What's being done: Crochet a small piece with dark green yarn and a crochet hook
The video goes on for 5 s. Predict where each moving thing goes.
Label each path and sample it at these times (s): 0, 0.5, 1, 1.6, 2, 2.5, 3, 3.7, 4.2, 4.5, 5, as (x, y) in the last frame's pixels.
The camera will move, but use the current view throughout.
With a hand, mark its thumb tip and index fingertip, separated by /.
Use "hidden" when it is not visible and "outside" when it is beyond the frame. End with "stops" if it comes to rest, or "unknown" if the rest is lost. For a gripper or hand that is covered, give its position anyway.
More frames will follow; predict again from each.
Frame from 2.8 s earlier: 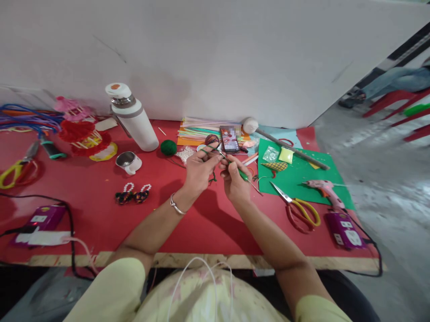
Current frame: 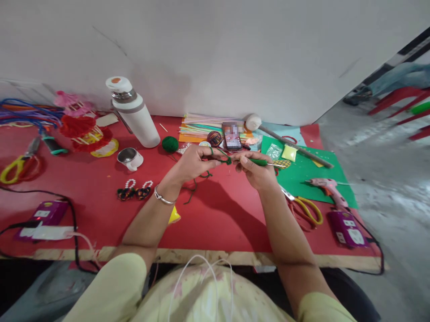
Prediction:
green-handled crochet hook: (257, 162) (258, 162) (258, 163) (258, 164) (258, 163) (258, 163) (259, 165) (246, 151) (234, 129) (238, 133) (241, 140)
small dark green crochet piece: (228, 161) (229, 163) (228, 166) (227, 166) (228, 166) (228, 166) (228, 167) (221, 155) (213, 143) (215, 143) (216, 149)
left hand: (224, 164)/(227, 160) (222, 165)/(226, 160) (220, 164)/(225, 161) (220, 165)/(226, 161) (221, 165)/(226, 161) (221, 165)/(226, 162) (220, 165)/(227, 162) (222, 153)/(219, 151) (211, 140)/(208, 137) (215, 144)/(211, 139) (216, 149)/(213, 144)
right hand: (240, 158)/(235, 158) (242, 160)/(238, 161) (241, 162)/(237, 163) (239, 163)/(236, 163) (240, 163)/(236, 163) (240, 164)/(236, 164) (240, 165)/(237, 165) (229, 155)/(231, 144) (219, 146)/(217, 139) (214, 147)/(213, 136) (218, 152)/(222, 141)

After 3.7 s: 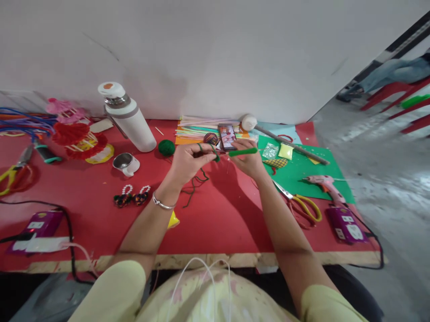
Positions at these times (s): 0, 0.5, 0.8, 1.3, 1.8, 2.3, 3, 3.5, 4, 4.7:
green-handled crochet hook: (243, 152) (229, 131) (233, 135) (236, 142) (237, 148) (240, 146) (240, 147) (241, 146) (241, 149) (239, 150)
small dark green crochet piece: (217, 157) (209, 146) (210, 145) (212, 152) stops
left hand: (218, 155)/(214, 153) (207, 142)/(203, 139) (211, 146)/(207, 142) (212, 152)/(208, 147) (211, 154)/(207, 150) (215, 159)/(211, 149) (210, 158)/(211, 148) (207, 158)/(212, 150) (205, 159)/(212, 153) (205, 157)/(211, 150)
right hand: (226, 156)/(227, 145) (215, 148)/(213, 140) (210, 150)/(209, 138) (213, 154)/(217, 144) (222, 153)/(222, 148) (224, 145)/(224, 146) (224, 146)/(223, 147) (225, 147)/(224, 149) (221, 150)/(220, 154) (219, 151)/(218, 154)

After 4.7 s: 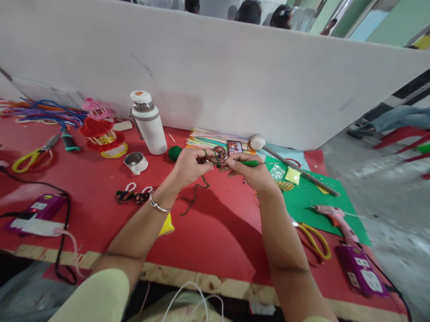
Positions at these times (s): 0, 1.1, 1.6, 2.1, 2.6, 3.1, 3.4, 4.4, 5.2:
left hand: (212, 165)/(219, 160) (214, 163)/(219, 156) (214, 163)/(219, 157) (214, 161)/(217, 156) (214, 159)/(214, 155) (214, 159)/(214, 155) (213, 159)/(215, 154) (222, 160)/(217, 153) (217, 163)/(214, 160)

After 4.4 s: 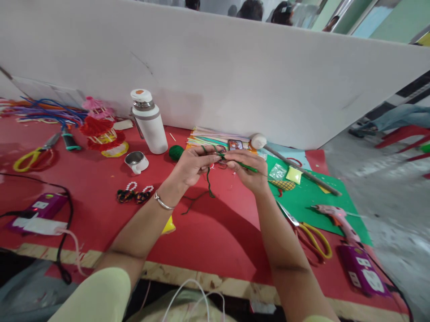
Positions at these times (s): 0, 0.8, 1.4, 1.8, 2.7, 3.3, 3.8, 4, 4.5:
green-handled crochet hook: (245, 166) (251, 168) (243, 162) (240, 167) (231, 200) (239, 199) (244, 210) (245, 211) (248, 205)
small dark green crochet piece: (222, 158) (220, 162) (222, 159) (222, 159) (219, 170) (217, 174) (218, 178) (221, 178) (229, 179)
left hand: (223, 159)/(218, 152) (218, 162)/(215, 159) (223, 159)/(218, 153) (222, 157)/(217, 152) (224, 172)/(216, 167) (215, 176)/(219, 167) (214, 179)/(219, 172) (217, 180)/(220, 172) (228, 180)/(228, 172)
right hand: (226, 164)/(222, 159) (231, 165)/(226, 165) (231, 158)/(225, 156) (232, 159)/(224, 155) (222, 186)/(219, 175) (223, 193)/(223, 181) (228, 198)/(222, 189) (228, 198)/(225, 189) (231, 195)/(230, 182)

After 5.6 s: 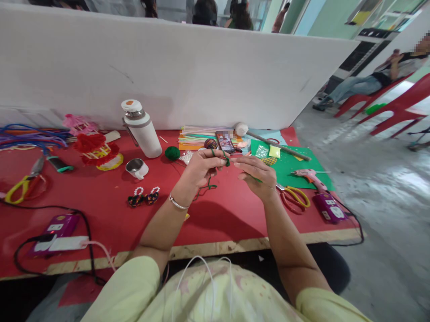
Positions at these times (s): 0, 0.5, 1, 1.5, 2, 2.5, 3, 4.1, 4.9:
green-handled crochet hook: (251, 175) (252, 179) (252, 176) (250, 171) (252, 169) (249, 168) (250, 172) (254, 180) (255, 185)
small dark green crochet piece: (227, 162) (224, 161) (229, 162) (231, 156) (235, 158) (236, 161) (232, 161) (228, 165) (235, 168)
left hand: (227, 162)/(225, 157) (224, 161)/(223, 158) (230, 162)/(228, 158) (228, 157)/(228, 152) (229, 157)/(232, 155) (236, 161)/(232, 155) (234, 160)/(230, 155) (229, 163)/(229, 158) (236, 166)/(235, 159)
right hand: (236, 177)/(233, 165) (235, 178)/(232, 168) (238, 176)/(235, 166) (246, 165)/(239, 159) (254, 162)/(245, 159) (252, 160)/(243, 159) (250, 166)/(243, 162) (244, 176)/(240, 170) (239, 179)/(239, 174)

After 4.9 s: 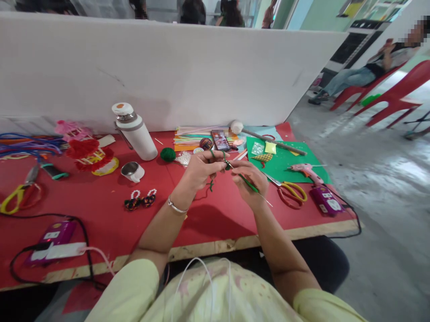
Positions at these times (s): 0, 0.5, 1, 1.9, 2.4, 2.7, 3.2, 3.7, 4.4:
right hand: (231, 177)/(232, 172) (234, 169)/(233, 166) (238, 171)/(238, 167) (235, 173)/(236, 166) (241, 173)/(237, 169) (241, 172)/(238, 169) (239, 173)/(236, 170) (237, 179)/(232, 175) (237, 176)/(232, 172)

